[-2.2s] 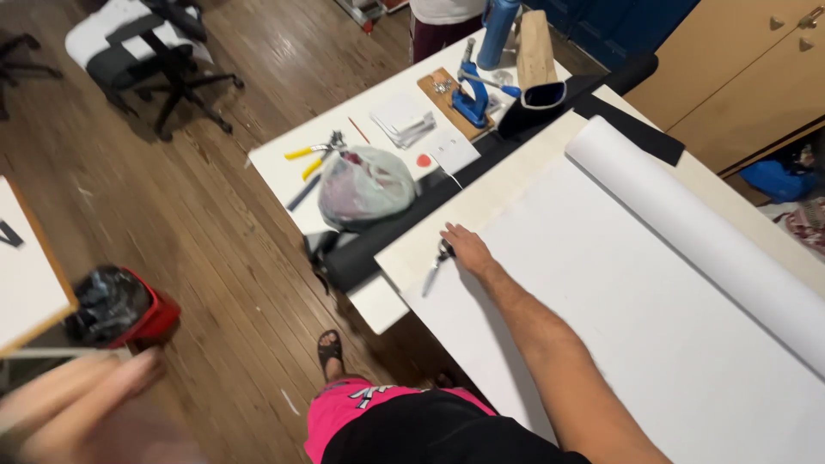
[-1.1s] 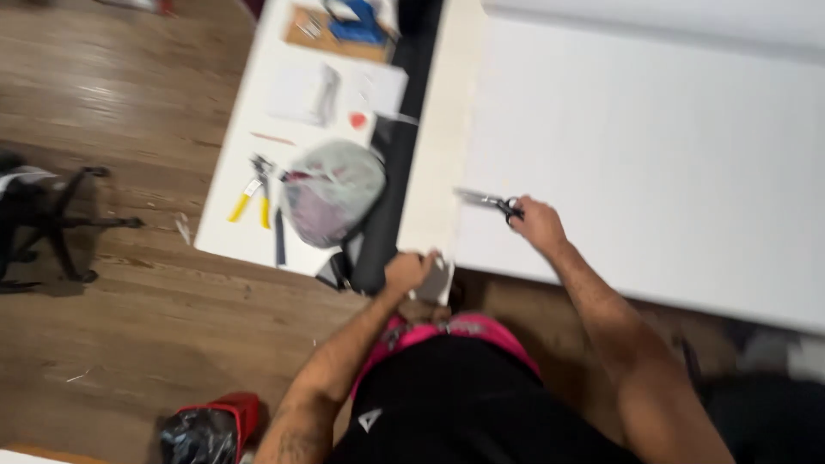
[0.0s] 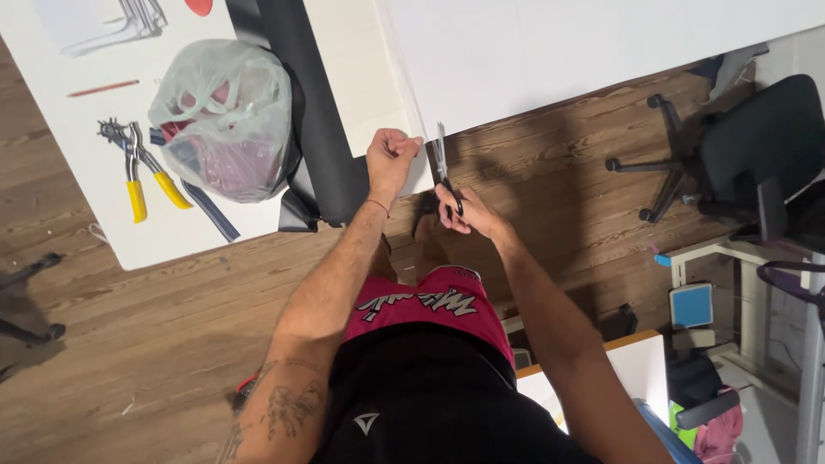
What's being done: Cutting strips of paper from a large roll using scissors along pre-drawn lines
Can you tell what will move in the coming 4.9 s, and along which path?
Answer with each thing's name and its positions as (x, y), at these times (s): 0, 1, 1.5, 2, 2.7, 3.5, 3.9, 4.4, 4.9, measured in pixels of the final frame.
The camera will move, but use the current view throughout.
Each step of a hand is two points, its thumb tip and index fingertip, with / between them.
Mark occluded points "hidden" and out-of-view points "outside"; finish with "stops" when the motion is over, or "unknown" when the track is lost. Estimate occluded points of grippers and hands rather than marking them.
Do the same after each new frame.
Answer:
black-handled metal scissors: (443, 174) (435, 165) (436, 164) (435, 164) (434, 160) stops
large white paper roll with unrolled sheet: (593, 52) (576, 45) (575, 45) (573, 43) (580, 47) (578, 46) (572, 49) stops
right hand: (434, 185)/(444, 218) (424, 179)/(438, 209) (426, 183)/(442, 209) (426, 182)/(442, 209) (424, 177)/(440, 204) stops

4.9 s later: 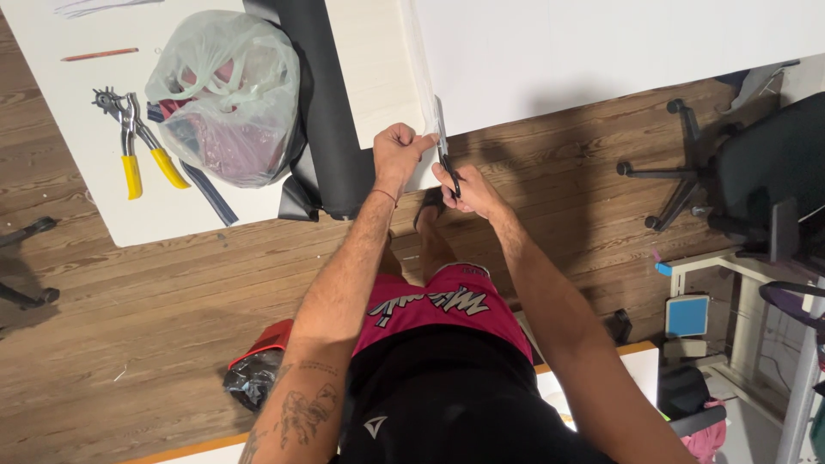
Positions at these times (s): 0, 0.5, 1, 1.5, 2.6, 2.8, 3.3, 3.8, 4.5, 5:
black-handled metal scissors: (443, 148) (443, 144) (442, 141) (442, 138) (441, 116) (439, 111) (438, 106) (436, 95) (431, 61) (426, 26)
large white paper roll with unrolled sheet: (606, 46) (606, 53) (607, 44) (610, 45) (614, 39) outside stops
narrow white paper strip: hidden hidden hidden hidden hidden (428, 122) (427, 117) (426, 112) (422, 94) (418, 79)
right hand: (432, 166)/(447, 198) (433, 156)/(447, 192) (430, 154)/(446, 189) (429, 153)/(445, 187) (425, 128)/(444, 168) (423, 124)/(444, 165) (424, 118)/(443, 160) (422, 107)/(440, 150) (416, 70)/(435, 118) (410, 36)/(430, 86)

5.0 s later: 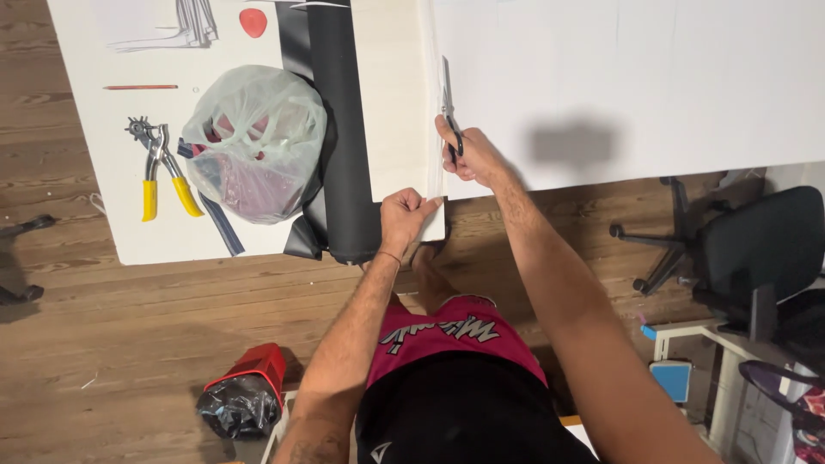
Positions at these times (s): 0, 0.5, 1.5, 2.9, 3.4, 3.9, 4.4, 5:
black-handled metal scissors: (449, 111) (447, 88) (436, 26) outside outside outside outside outside
narrow white paper strip: (434, 148) (431, 137) (430, 118) (428, 96) (425, 87) (424, 63) (423, 56) (422, 47)
right hand: (433, 118)/(446, 160) (431, 97)/(445, 141) (418, 34)/(434, 85) outside/(428, 21) outside outside outside outside

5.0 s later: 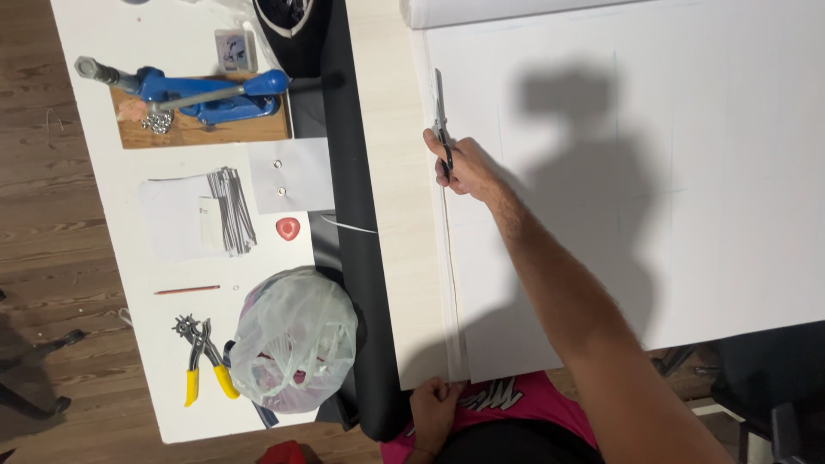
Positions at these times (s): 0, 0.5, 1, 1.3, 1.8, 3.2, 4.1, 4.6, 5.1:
black-handled metal scissors: (441, 125) (438, 102) (435, 85) (437, 83) (436, 103) (714, 430) (754, 463) (632, 453) (552, 444)
large white paper roll with unrolled sheet: (632, 174) (632, 174) (632, 174) (632, 174) (632, 174) (823, 259) (720, 222) (705, 280) (681, 321)
narrow white paper strip: (443, 245) (442, 238) (440, 234) (441, 234) (436, 234) (420, 341) stops
left hand: (458, 384)/(440, 404) (458, 383)/(441, 403) (458, 386)/(442, 405) (458, 384)/(441, 403) (453, 386)/(437, 402) (606, 418)/(591, 386) (477, 364)/(459, 362) (519, 370)/(502, 377) (517, 384)/(511, 388)
right hand: (421, 132)/(438, 166) (418, 109)/(437, 149) (414, 89)/(422, 124) (414, 87)/(433, 123) (415, 118)/(437, 149) (688, 451)/(686, 435) outside outside (545, 454)/outside

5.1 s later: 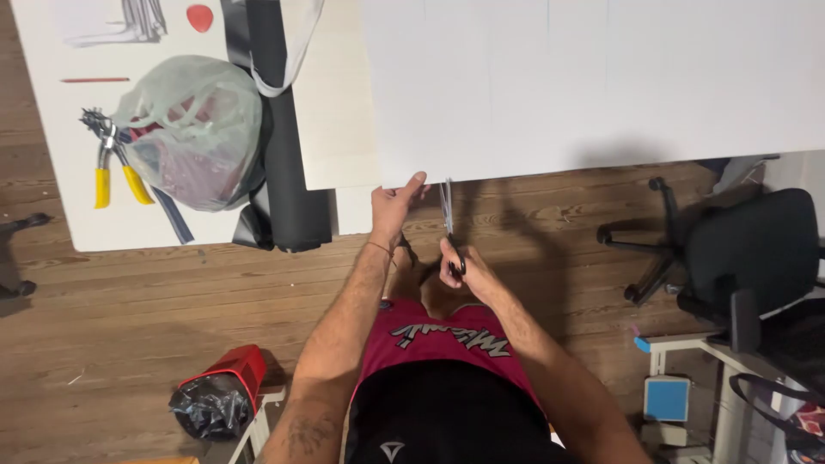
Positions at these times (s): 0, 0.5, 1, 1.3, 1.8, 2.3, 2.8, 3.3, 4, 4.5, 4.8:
black-handled metal scissors: (450, 231) (445, 213) (443, 213) (443, 212) (443, 211) (441, 210) (443, 209) (440, 199) (439, 188) (438, 177) (435, 169)
large white paper roll with unrolled sheet: (593, 84) (576, 97) (572, 107) (575, 105) (571, 110) (571, 111) (569, 108) (567, 106) (569, 106) (569, 99) (573, 93)
right hand: (440, 238)/(442, 277) (433, 221)/(438, 258) (429, 223)/(436, 257) (429, 225)/(436, 257) (428, 225)/(437, 257) (428, 225)/(439, 256) (430, 225)/(438, 256) (427, 211)/(436, 246) (425, 200)/(434, 233) (423, 191)/(432, 225) (419, 181)/(432, 218)

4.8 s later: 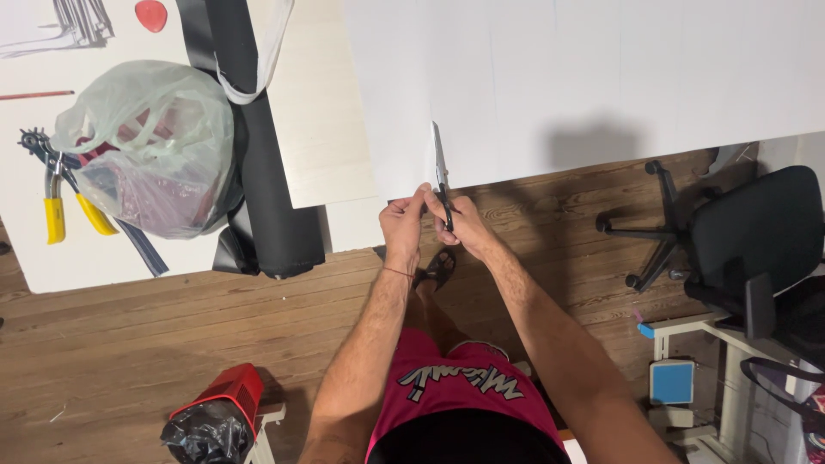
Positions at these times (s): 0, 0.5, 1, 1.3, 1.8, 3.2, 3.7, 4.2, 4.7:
black-handled metal scissors: (441, 178) (440, 163) (437, 149) (436, 143) (435, 126) (426, 69) (422, 48) (422, 20) (418, 0)
large white paper roll with unrolled sheet: (586, 82) (588, 72) (585, 64) (589, 57) (590, 45) outside outside outside outside
right hand: (424, 192)/(440, 232) (421, 178)/(435, 216) (415, 158)/(431, 201) (416, 154)/(431, 197) (414, 138)/(430, 183) (405, 79)/(424, 128) (398, 55)/(416, 107) (394, 29)/(414, 84) (394, 8)/(412, 66)

